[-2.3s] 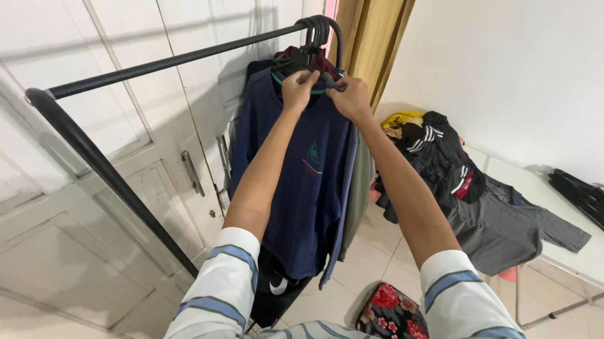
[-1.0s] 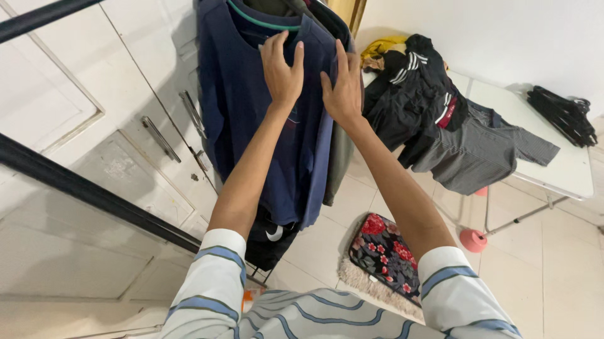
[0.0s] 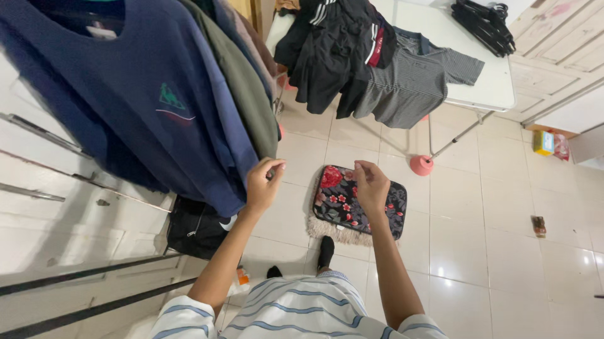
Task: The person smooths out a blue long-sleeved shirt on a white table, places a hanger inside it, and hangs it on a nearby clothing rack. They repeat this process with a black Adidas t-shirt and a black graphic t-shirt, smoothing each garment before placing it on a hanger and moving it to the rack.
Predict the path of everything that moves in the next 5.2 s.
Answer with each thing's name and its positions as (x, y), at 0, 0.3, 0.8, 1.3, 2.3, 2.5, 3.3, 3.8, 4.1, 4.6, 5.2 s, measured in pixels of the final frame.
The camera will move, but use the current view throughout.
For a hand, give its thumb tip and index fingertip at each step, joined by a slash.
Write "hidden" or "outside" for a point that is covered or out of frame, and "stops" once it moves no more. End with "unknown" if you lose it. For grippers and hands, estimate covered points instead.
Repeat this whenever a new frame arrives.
black Adidas t-shirt: (338, 47) (338, 47) (338, 47) (338, 47) (338, 47) (338, 47) (338, 41) (351, 41) (372, 49) (411, 68) (404, 72)
left hand: (284, 165)/(284, 162) (304, 184)/(306, 180) (340, 200)/(341, 196) (364, 179)/(364, 175) (308, 85)/(305, 82) (303, 80)/(297, 75) (330, 67)/(326, 67) (368, 78)/(359, 62) (368, 90)/(363, 76) (407, 96)/(400, 79) (369, 80)/(361, 77)
right hand: (358, 166)/(356, 163) (386, 186)/(384, 183) (414, 197)/(412, 195) (437, 178)/(434, 176) (386, 92)/(387, 89) (367, 79)/(367, 74) (348, 81)/(351, 84) (381, 48)/(377, 51) (417, 40)/(412, 43) (454, 65)/(451, 71) (436, 72)/(440, 65)

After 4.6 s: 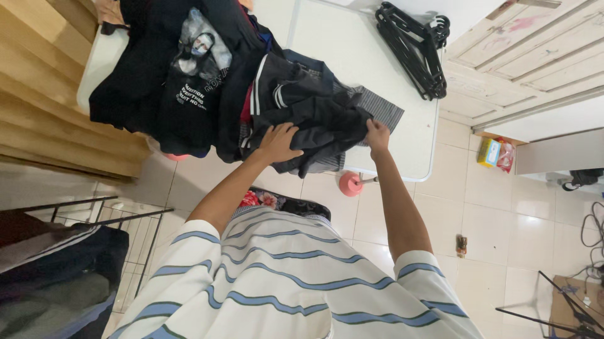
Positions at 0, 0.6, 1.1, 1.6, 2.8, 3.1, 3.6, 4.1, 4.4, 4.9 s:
black Adidas t-shirt: (310, 118) (302, 121) (307, 123) (299, 123) (302, 91) (304, 63) (303, 80) (306, 78) (310, 83) (305, 90)
left hand: (300, 153)/(296, 128) (262, 118)/(253, 112) (267, 110)/(262, 106) (247, 59)/(248, 60) (239, 0)/outside outside (258, 34)/(252, 22) (264, 110)/(252, 110) (267, 124)/(259, 118) (233, 111)/(232, 111)
right hand: (367, 117)/(366, 120) (344, 123)/(350, 115) (311, 134)/(307, 128) (320, 123)/(320, 119) (365, 65)/(386, 50) (384, 30)/(407, 6) (337, 96)/(342, 88) (328, 132)/(337, 135) (320, 151)/(332, 149) (357, 162)/(359, 163)

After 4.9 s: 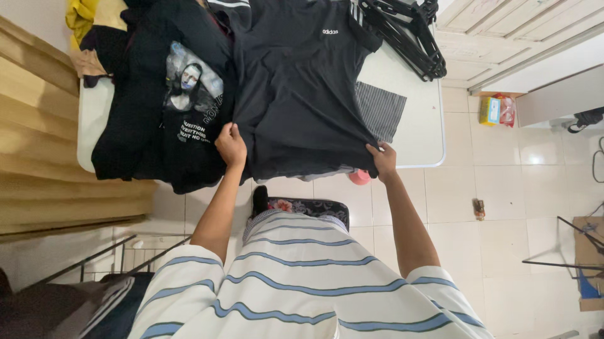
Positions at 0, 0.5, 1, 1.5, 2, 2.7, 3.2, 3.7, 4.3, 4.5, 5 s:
left hand: (235, 125)/(234, 125) (235, 138)/(221, 138) (250, 147)/(234, 128) (292, 146)/(293, 118) (250, 125)/(249, 113) (257, 80)/(252, 53) (260, 69)/(254, 53) (279, 39)/(274, 12) (290, 42)/(281, 20) (293, 66)/(287, 38) (279, 85)/(270, 62)
right hand: (369, 147)/(371, 147) (372, 160)/(372, 165) (356, 159)/(363, 154) (315, 136)/(323, 112) (314, 130)/(322, 113) (274, 87)/(280, 62) (320, 58)/(323, 49) (318, 39)/(316, 13) (313, 42)/(316, 20) (316, 66)/(311, 44) (305, 88)/(309, 66)

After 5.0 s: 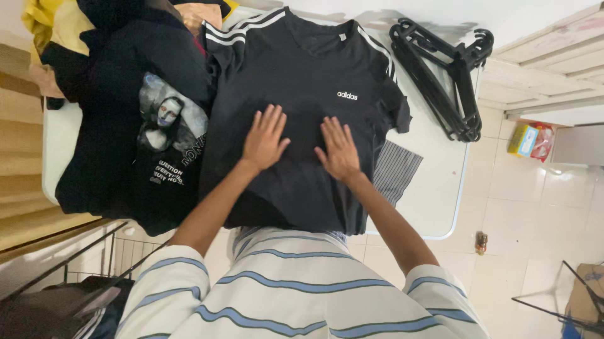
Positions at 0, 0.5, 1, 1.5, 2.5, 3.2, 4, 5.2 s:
black plastic hanger: hidden hidden hidden hidden hidden (469, 77) (472, 79) (366, 131)
left hand: (288, 142)/(282, 115) (254, 181)/(257, 154) (257, 217)/(263, 189) (252, 204)/(257, 182) (357, 148)/(354, 143) (431, 96)/(436, 83) (449, 88)/(453, 78) (336, 137)/(327, 123)
right hand: (316, 149)/(325, 124) (337, 183)/(346, 158) (282, 210)/(287, 185) (353, 216)/(357, 202) (444, 178)/(442, 177) (491, 117)/(495, 115) (495, 110)/(497, 108) (385, 121)/(389, 127)

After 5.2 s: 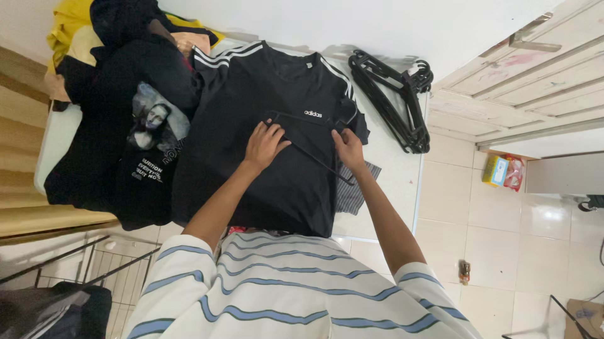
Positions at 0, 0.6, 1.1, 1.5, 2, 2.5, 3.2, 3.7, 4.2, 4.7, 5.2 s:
black Adidas t-shirt: (269, 141) (269, 141) (269, 141) (276, 132) (271, 141) (266, 154) (256, 160) (252, 163) (253, 165) stops
black plastic hanger: (316, 139) (292, 132) (292, 129) (291, 129) (291, 144) (312, 122) (303, 116) (289, 110) (292, 107) (271, 92) (267, 97)
left hand: (289, 143)/(281, 131) (248, 114)/(249, 107) (258, 66)/(251, 48) (264, 60)/(250, 43) (264, 72)/(256, 70) (251, 97)/(251, 95) (245, 100)/(246, 97) (262, 102)/(261, 103) (280, 105)/(285, 97) (262, 84)/(263, 83) (257, 90)/(258, 91)
right hand: (332, 131)/(338, 138) (311, 119)/(318, 130) (299, 120)/(310, 128) (298, 119)/(309, 128) (291, 124)/(306, 138) (317, 126)/(326, 137) (312, 109)/(326, 127) (288, 105)/(306, 120) (288, 101)/(300, 114) (292, 120)/(298, 121) (283, 131)/(283, 129)

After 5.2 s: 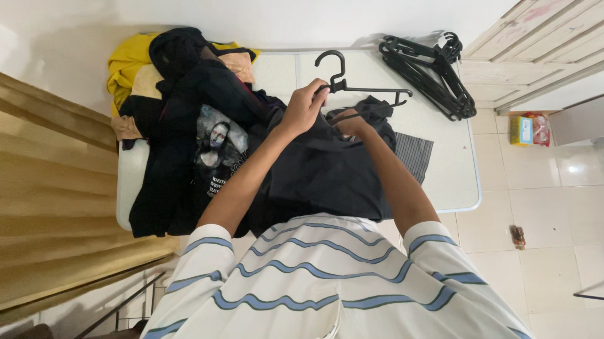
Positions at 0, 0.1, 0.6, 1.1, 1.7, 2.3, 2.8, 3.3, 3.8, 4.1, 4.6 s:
black Adidas t-shirt: (321, 168) (321, 168) (328, 160) (329, 158) (325, 160) (324, 162) (323, 169) (323, 173) (335, 193) (343, 213) (345, 240)
black plastic hanger: (337, 94) (330, 94) (320, 95) (318, 105) (319, 105) (326, 106) (345, 113) (348, 122) (363, 152) (375, 177) (382, 219)
left hand: (328, 89)/(326, 91) (321, 89)/(319, 90) (311, 93)/(309, 92) (309, 106)/(302, 108) (312, 102)/(309, 102) (322, 101)/(316, 101) (302, 113)/(298, 107) (302, 119)/(298, 110) (306, 162)/(296, 152) (320, 193)/(315, 176) (328, 239)/(319, 230)
right hand: (334, 127)/(332, 126) (337, 123)/(333, 121) (372, 103)/(371, 107) (385, 95)/(383, 100) (348, 113)/(350, 110) (368, 117)/(365, 108) (387, 133)/(388, 127) (378, 142)/(380, 132) (397, 165)/(397, 159) (407, 188)/(408, 181) (407, 232)/(406, 218)

